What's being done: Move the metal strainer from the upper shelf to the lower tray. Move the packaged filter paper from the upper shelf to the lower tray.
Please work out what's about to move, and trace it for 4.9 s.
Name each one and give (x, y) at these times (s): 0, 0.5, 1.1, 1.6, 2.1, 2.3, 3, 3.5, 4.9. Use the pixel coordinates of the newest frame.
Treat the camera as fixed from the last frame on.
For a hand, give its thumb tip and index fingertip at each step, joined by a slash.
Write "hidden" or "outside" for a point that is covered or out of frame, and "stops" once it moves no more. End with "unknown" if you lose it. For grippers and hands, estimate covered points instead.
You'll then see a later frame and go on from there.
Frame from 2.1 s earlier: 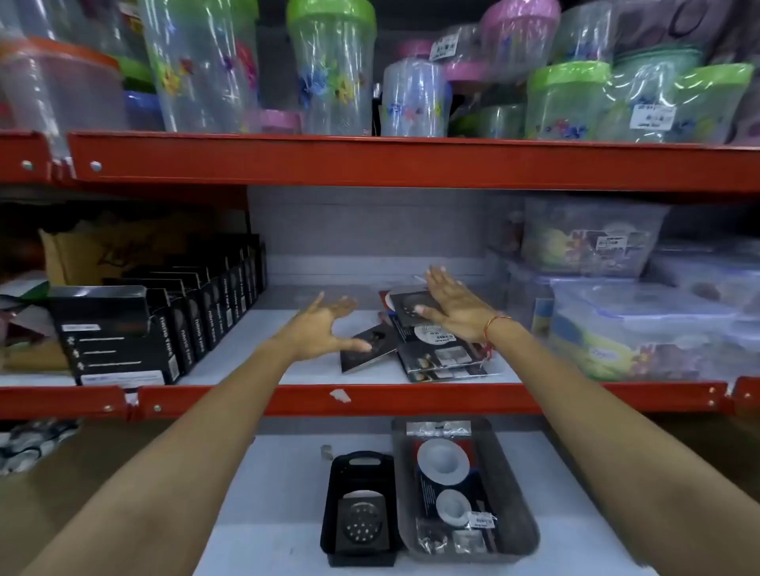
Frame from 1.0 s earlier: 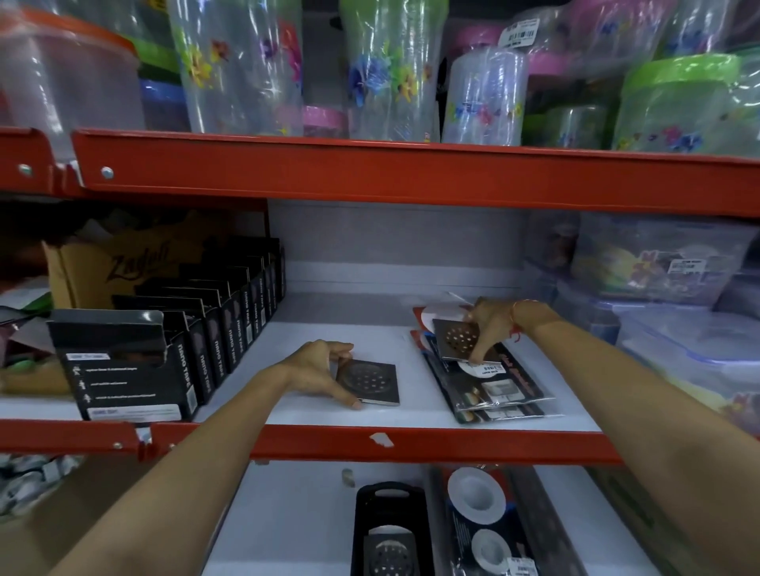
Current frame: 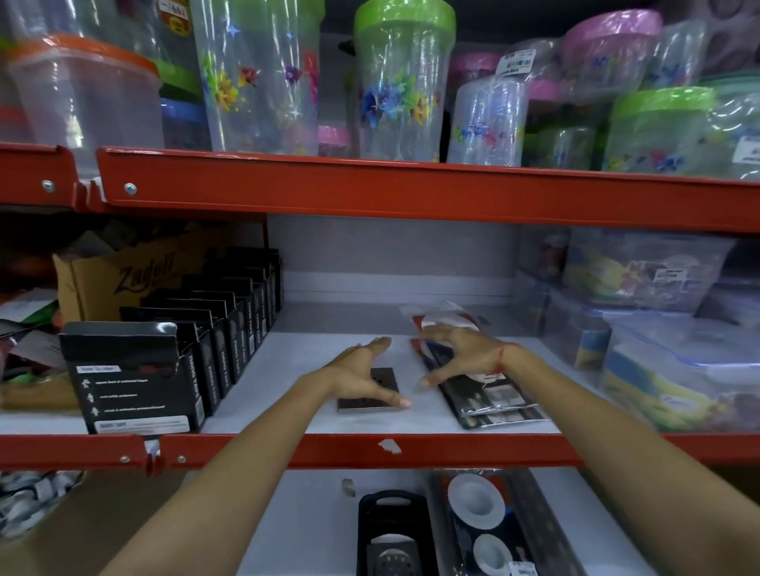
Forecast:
square metal strainer: (370, 391) (370, 391) (370, 391) (370, 391) (370, 391) (370, 391) (370, 391) (370, 391) (395, 433)
square metal strainer: (370, 386) (370, 386) (370, 386) (368, 389) (385, 375) (405, 434) (391, 541) (388, 558) (410, 565)
black and red packet of white filters: (475, 374) (478, 364) (486, 360) stops
left hand: (411, 404)/(389, 336) (478, 429)/(455, 369) (400, 390)/(371, 360) (319, 402)/(314, 404) (311, 409)/(314, 397) (308, 408)/(314, 398) (306, 407)/(316, 384) stops
right hand: (420, 385)/(422, 332) (518, 421)/(497, 363) (454, 391)/(446, 357) (363, 423)/(357, 364) (398, 384)/(429, 365) (432, 433)/(461, 393) outside/(387, 509) outside/(382, 520) (406, 481)/(384, 400)

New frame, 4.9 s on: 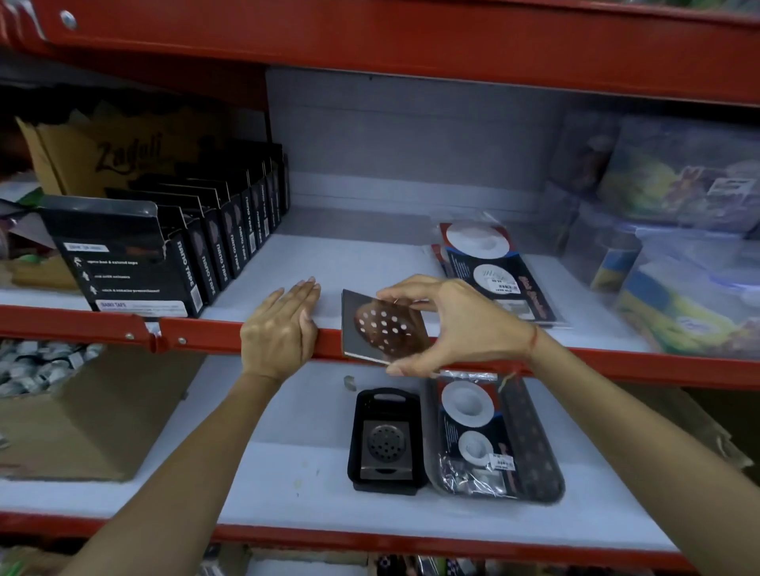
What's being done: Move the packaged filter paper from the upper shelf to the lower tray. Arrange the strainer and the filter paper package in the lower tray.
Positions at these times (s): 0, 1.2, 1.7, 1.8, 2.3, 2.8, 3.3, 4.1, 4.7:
square metal strainer: (382, 328) (382, 435) stops
black and red packet of white filters: (493, 272) (493, 272) (493, 272) (493, 272) (490, 275) (521, 304) (548, 520) (500, 464) (511, 484)
left hand: (302, 303)/(314, 284) (303, 305)/(316, 281) (343, 276)/(345, 291) (374, 262)/(384, 266) (461, 264)/(437, 270) (472, 299)/(457, 269) (484, 522)/(471, 430) (460, 444)/(453, 450) (512, 373)/(522, 369)
right hand: (388, 372)/(376, 298) (384, 458)/(388, 430) (440, 347)/(432, 336) (484, 285)/(479, 278) (525, 274)/(529, 276) (571, 308)/(565, 293) (620, 530)/(617, 510) (547, 468)/(536, 454) (564, 374)/(548, 350)

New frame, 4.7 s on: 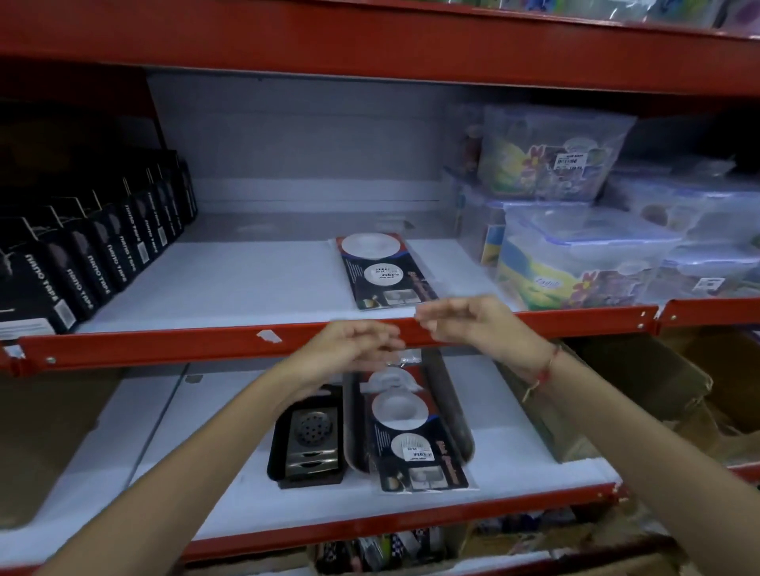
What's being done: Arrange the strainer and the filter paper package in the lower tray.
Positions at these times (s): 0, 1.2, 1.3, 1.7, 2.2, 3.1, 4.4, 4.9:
black and red packet of white filters: (381, 270) (405, 316) (411, 353) (421, 471) (418, 436) (407, 412) (402, 412) (397, 397)
left hand: (386, 337)/(399, 333) (356, 330)/(345, 284) (359, 367)/(347, 314) (366, 490)/(354, 416) (376, 443)/(370, 424) (300, 455)/(307, 417) (383, 487)/(394, 423) (363, 436)/(388, 415)
right hand: (429, 330)/(417, 312) (465, 319)/(457, 282) (476, 358)/(462, 315) (495, 490)/(480, 427) (476, 448)/(468, 419) (333, 422)/(327, 400) (412, 499)/(407, 413) (420, 446)/(398, 427)

